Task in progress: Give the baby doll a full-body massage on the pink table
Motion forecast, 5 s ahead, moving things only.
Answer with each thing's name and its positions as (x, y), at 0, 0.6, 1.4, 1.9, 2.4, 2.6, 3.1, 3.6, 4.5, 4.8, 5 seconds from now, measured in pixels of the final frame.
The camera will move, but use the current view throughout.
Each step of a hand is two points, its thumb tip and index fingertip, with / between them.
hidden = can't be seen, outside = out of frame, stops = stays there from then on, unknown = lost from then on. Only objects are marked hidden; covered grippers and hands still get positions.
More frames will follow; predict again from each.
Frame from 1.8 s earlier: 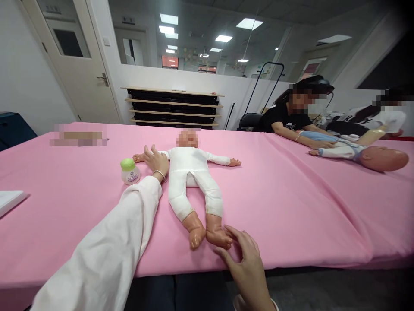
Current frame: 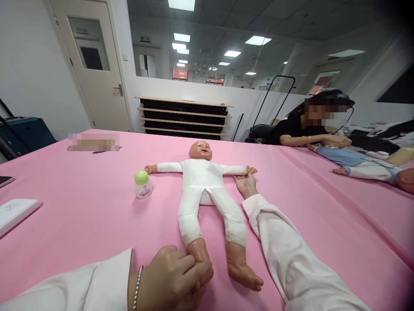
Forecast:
left hand: (198, 276)/(207, 272) (187, 190)/(191, 180) (191, 268)/(203, 261) (196, 278)/(207, 267) (193, 266)/(203, 256) (186, 241)/(191, 229) (175, 183)/(176, 177) (181, 238)/(186, 229) (200, 258)/(205, 235) (204, 274)/(203, 254) (198, 260)/(204, 246)
right hand: (250, 169)/(247, 165) (205, 166)/(200, 159) (246, 170)/(247, 164) (244, 169)/(248, 165) unknown

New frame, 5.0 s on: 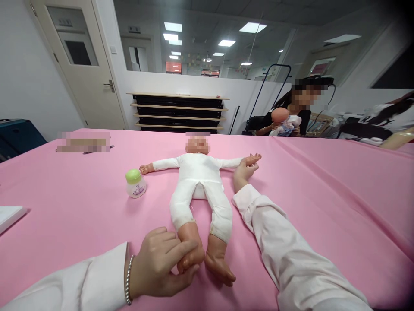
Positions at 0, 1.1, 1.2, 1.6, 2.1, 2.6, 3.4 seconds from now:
left hand: (193, 259)/(198, 244) (173, 218)/(177, 204) (180, 235)/(185, 219) (197, 268)/(201, 253) (177, 228)/(181, 208) (175, 187)/(176, 178) (200, 272)/(204, 253)
right hand: (245, 158)/(253, 156) (238, 159)/(241, 155) (247, 163)/(249, 160) (247, 163)/(250, 161) (220, 157)/(221, 146) (207, 162)/(200, 155) (250, 164)/(254, 162)

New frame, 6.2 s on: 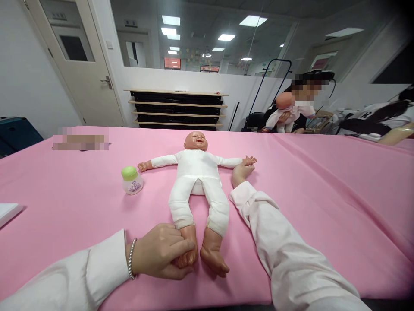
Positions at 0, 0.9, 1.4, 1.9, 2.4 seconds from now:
left hand: (190, 263)/(194, 253) (160, 193)/(160, 181) (160, 176)/(161, 169) (184, 258)/(188, 244) (188, 278)/(197, 253)
right hand: (249, 162)/(249, 157) (210, 151)/(208, 141) (211, 153)/(206, 145) (247, 161)/(254, 159) (245, 160)/(253, 160)

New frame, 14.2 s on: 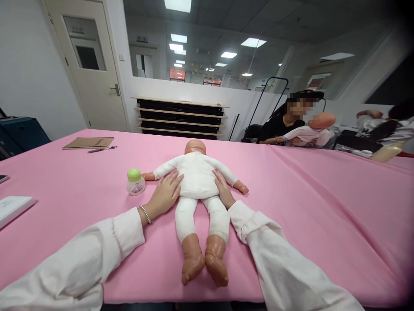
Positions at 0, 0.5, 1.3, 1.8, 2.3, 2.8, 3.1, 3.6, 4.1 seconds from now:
small bottle with green cap: (135, 182) (135, 180) (165, 193) (164, 193) (160, 190) (150, 183) stops
left hand: (179, 187)/(184, 175) (145, 178)/(132, 162) (170, 200)/(183, 197) (169, 200)/(179, 197) (163, 193)/(170, 183) (171, 203)/(182, 190) (175, 207)/(186, 194) (178, 208)/(188, 195) (177, 210)/(187, 196)
right hand: (214, 177)/(211, 170) (205, 170)/(200, 166) (191, 177)/(172, 189) (188, 179)/(171, 190) (185, 181)/(169, 190) (185, 181)/(171, 191) (196, 173)/(171, 187) (198, 172)/(171, 184) (195, 175)/(169, 187)

